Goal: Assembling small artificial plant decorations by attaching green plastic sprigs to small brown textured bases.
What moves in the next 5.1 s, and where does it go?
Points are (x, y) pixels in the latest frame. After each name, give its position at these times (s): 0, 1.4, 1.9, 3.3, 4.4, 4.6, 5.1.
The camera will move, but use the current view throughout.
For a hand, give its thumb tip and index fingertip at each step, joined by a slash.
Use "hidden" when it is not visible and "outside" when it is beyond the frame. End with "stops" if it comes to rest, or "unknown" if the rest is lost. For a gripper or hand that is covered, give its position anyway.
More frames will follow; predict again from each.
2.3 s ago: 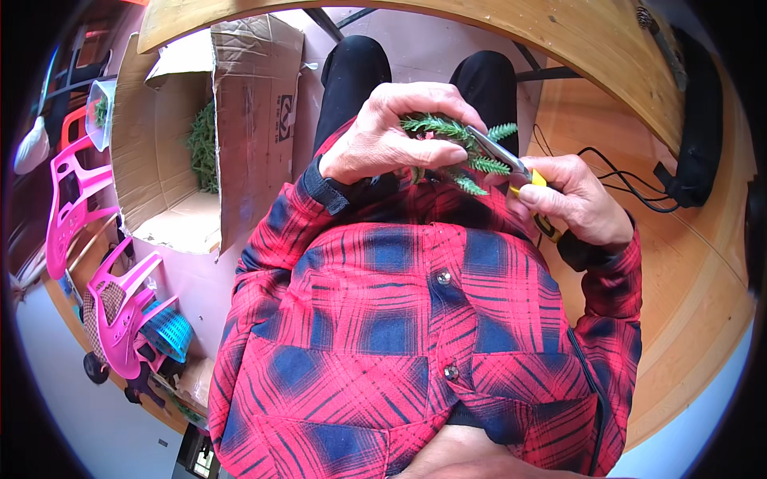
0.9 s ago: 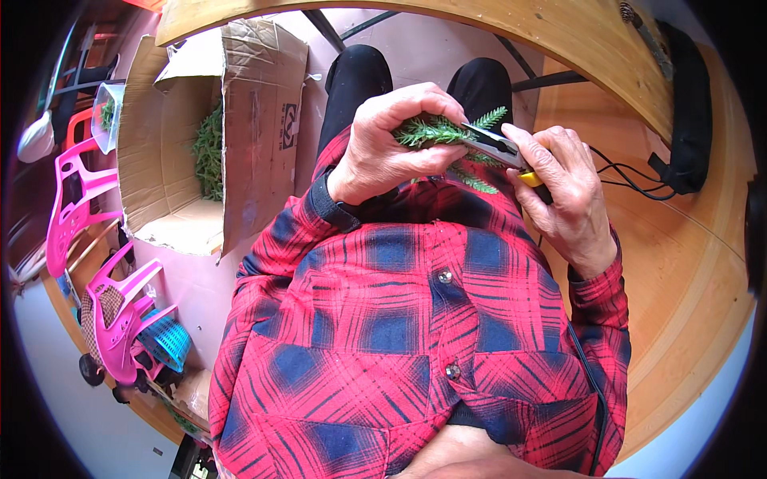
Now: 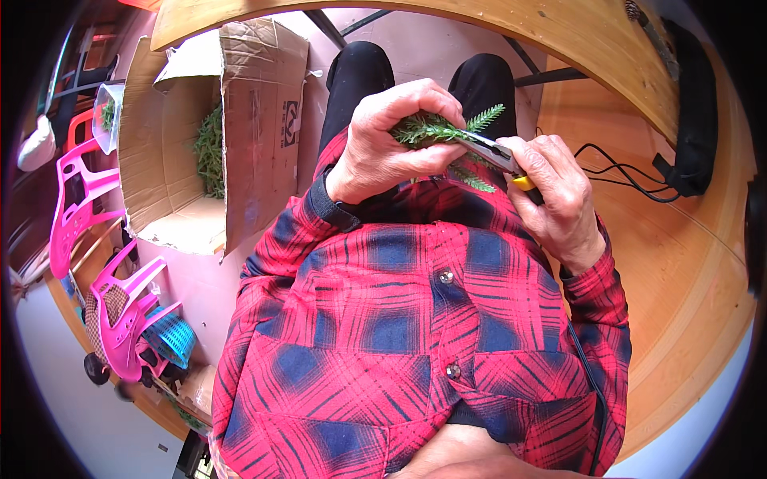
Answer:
green sprig decoration with pine cone: (441, 134) (439, 164) (448, 148) (470, 132) (449, 150) (447, 146) (440, 147)
yellow and black pliers: (512, 166) (624, 36) stops
left hand: (462, 149)/(457, 124) (433, 154)/(411, 159) (438, 147)/(417, 139) (446, 155)/(455, 137) (446, 127)/(444, 122) (433, 113)/(441, 113) (423, 125)/(440, 114)
right hand: (515, 179)/(504, 137) (472, 167)/(462, 143) (470, 160)/(477, 130) (488, 150)/(485, 135) (459, 140)/(461, 123) (452, 145)/(451, 116) (459, 141)/(447, 110)

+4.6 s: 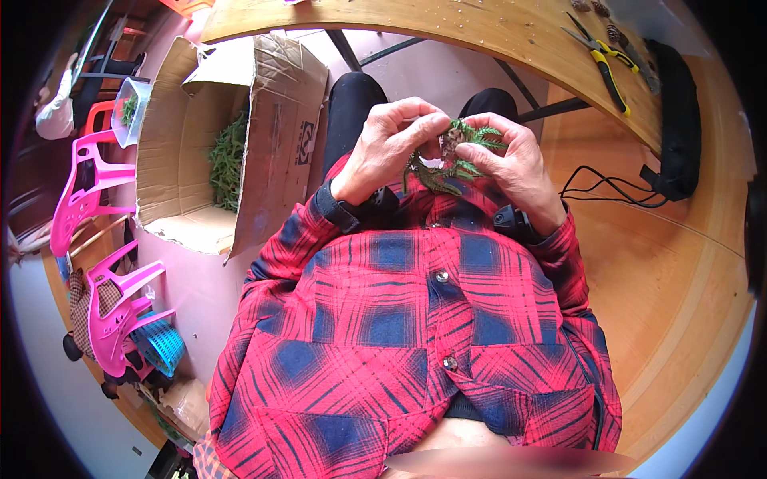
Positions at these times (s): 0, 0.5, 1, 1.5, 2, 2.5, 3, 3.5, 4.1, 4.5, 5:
green sprig decoration with pine cone: (453, 151) (447, 152) (441, 154) (208, 156) hidden hidden hidden hidden hidden hidden hidden
red snack wrapper: hidden hidden outside outside outside (427, 89) (445, 113) (464, 116) (501, 118) (493, 117) (479, 113)
small golden snack: hidden hidden hidden hidden hidden hidden hidden hidden (508, 118) (491, 116) (475, 108)
left hand: (443, 120)/(449, 123) (434, 130)/(448, 124) (420, 133)/(428, 125) (177, 165)/(176, 164) outside (422, 90)/(429, 81) (455, 123)/(461, 121) (463, 139)/(467, 132) (488, 142)/(487, 130) (483, 135)/(484, 110) (470, 127)/(471, 107)
right hand: (458, 150)/(457, 128) (463, 146)/(454, 122) (459, 139)/(451, 111) (489, 150)/(484, 133) (482, 160)/(476, 142) (455, 107)/(451, 86) (460, 104)/(465, 103) (464, 99)/(464, 114) (536, 94)/(515, 94) (514, 99)/(504, 102) (513, 100)/(490, 98)

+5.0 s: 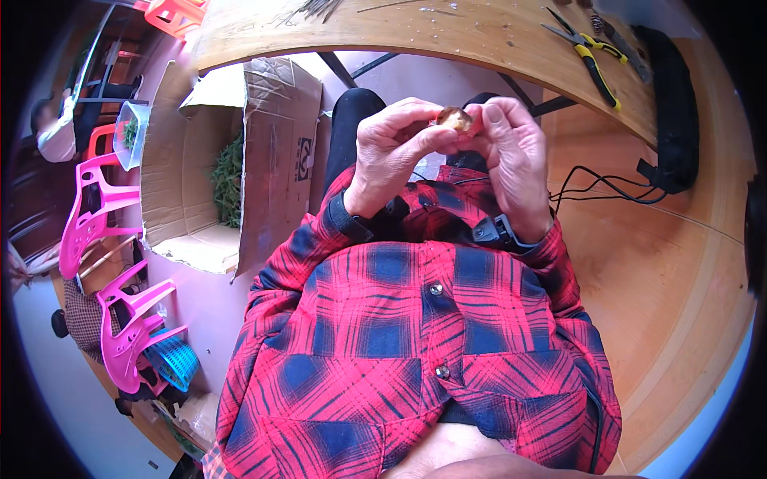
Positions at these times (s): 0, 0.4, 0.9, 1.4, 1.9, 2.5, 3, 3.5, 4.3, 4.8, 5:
red snack wrapper: (461, 122) (428, 127) outside outside (507, 373) (463, 151) (470, 139) (591, 236) hidden hidden hidden
small golden snack: (453, 120) (453, 124) (472, 168) (505, 273) outside hidden hidden hidden hidden hidden hidden
left hand: (450, 139)/(451, 118) (447, 144)/(445, 119) (472, 390)/(521, 376) (444, 451)/(480, 459) (489, 349)/(499, 322) (447, 146)/(454, 139) (463, 131)/(478, 126) (430, 129)/(434, 125) (403, 109)/(405, 102) (397, 20)/(399, 8) (399, 7)/(397, 1)
right hand: (492, 108)/(469, 107) (474, 121)/(454, 114) (539, 455)/(538, 447) (568, 440)/(552, 444) (578, 360)/(565, 338) (470, 154)/(472, 128) (504, 149)/(505, 137) (589, 239)/(593, 237) (610, 106)/(617, 77) (564, 44)/(574, 23) (568, 44)/(579, 26)

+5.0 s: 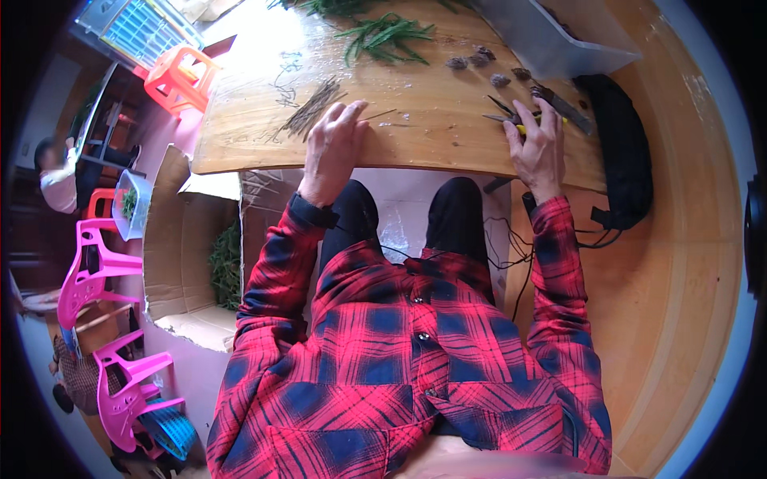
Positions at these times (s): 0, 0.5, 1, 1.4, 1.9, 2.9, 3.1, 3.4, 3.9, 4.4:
thin brown wire: (374, 116) (372, 105) (377, 101) (388, 103) (391, 109) (376, 109) (376, 109) hidden hidden hidden
left hand: (368, 120)/(367, 114) (368, 107)/(363, 109) (376, 117)/(371, 116) (386, 121)/(383, 116) (382, 123)/(382, 116) (351, 99)/(358, 74) (349, 99)/(353, 77) (349, 100)/(355, 82) (354, 102)/(361, 94) (355, 102)/(360, 94)
right hand: (515, 123)/(523, 102) (518, 125)/(526, 104) (523, 126)/(529, 105) (530, 131)/(532, 109) (526, 130)/(526, 109) (524, 119)/(522, 101) (411, 133)/(407, 107) (381, 144)/(384, 115) (399, 169)/(395, 153) (456, 119)/(455, 116)

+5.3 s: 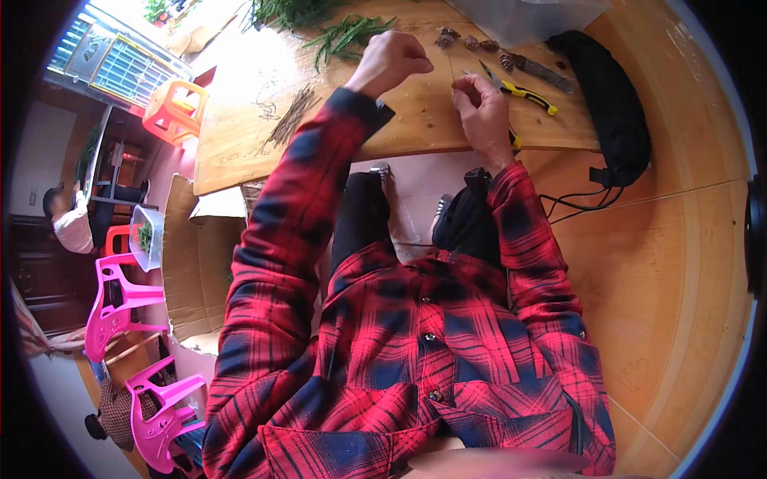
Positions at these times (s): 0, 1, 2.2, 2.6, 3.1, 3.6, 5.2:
thin brown wire: (452, 72) (399, 247) (404, 235) (404, 236) (406, 231) (409, 225) (397, 217)
small brown pine cone: hidden (383, 210) (390, 210) (394, 207) (389, 206) (388, 206) (405, 226)
left hand: (426, 65)/(417, 61) (393, 220)/(377, 203) (398, 224)/(380, 202) (395, 219)/(388, 200) (394, 219)/(383, 198) (395, 219)/(380, 200) (404, 240)/(399, 219)
right hand: (454, 90)/(454, 87) (416, 254)/(413, 250) (425, 250)/(422, 249) (421, 249)/(419, 247) (421, 242)/(417, 241) (422, 238)/(418, 237) (421, 235)/(417, 230)

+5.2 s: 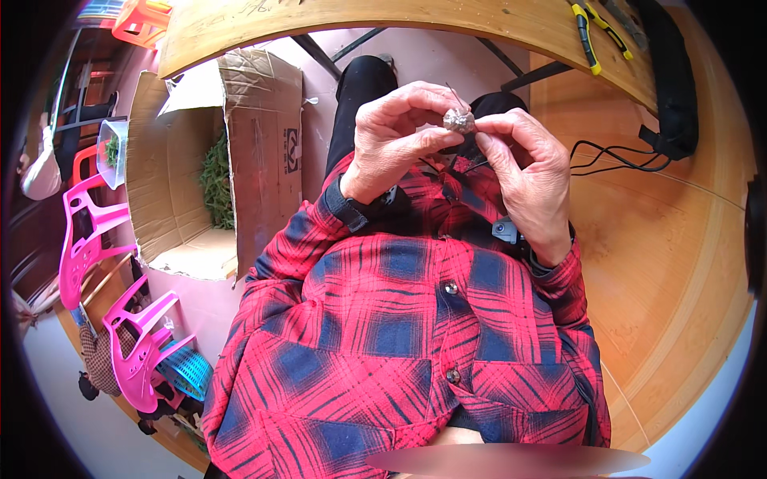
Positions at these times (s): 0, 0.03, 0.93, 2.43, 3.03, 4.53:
thin brown wire: (460, 105) (460, 106) (458, 116) (441, 118) (447, 119) (455, 141)
small brown pine cone: (459, 120) (458, 120) (459, 124) (441, 113) (444, 128) (450, 163)
left hand: (454, 138)/(456, 109) (453, 138)/(456, 110) (451, 132)/(458, 108) (437, 118)/(441, 92) (438, 138)/(449, 115) (439, 161)/(457, 153)
right hand: (480, 136)/(477, 129) (479, 136)/(477, 129) (479, 148)/(472, 143) (457, 128)/(448, 132) (456, 141)/(450, 150) (447, 103)/(448, 106)

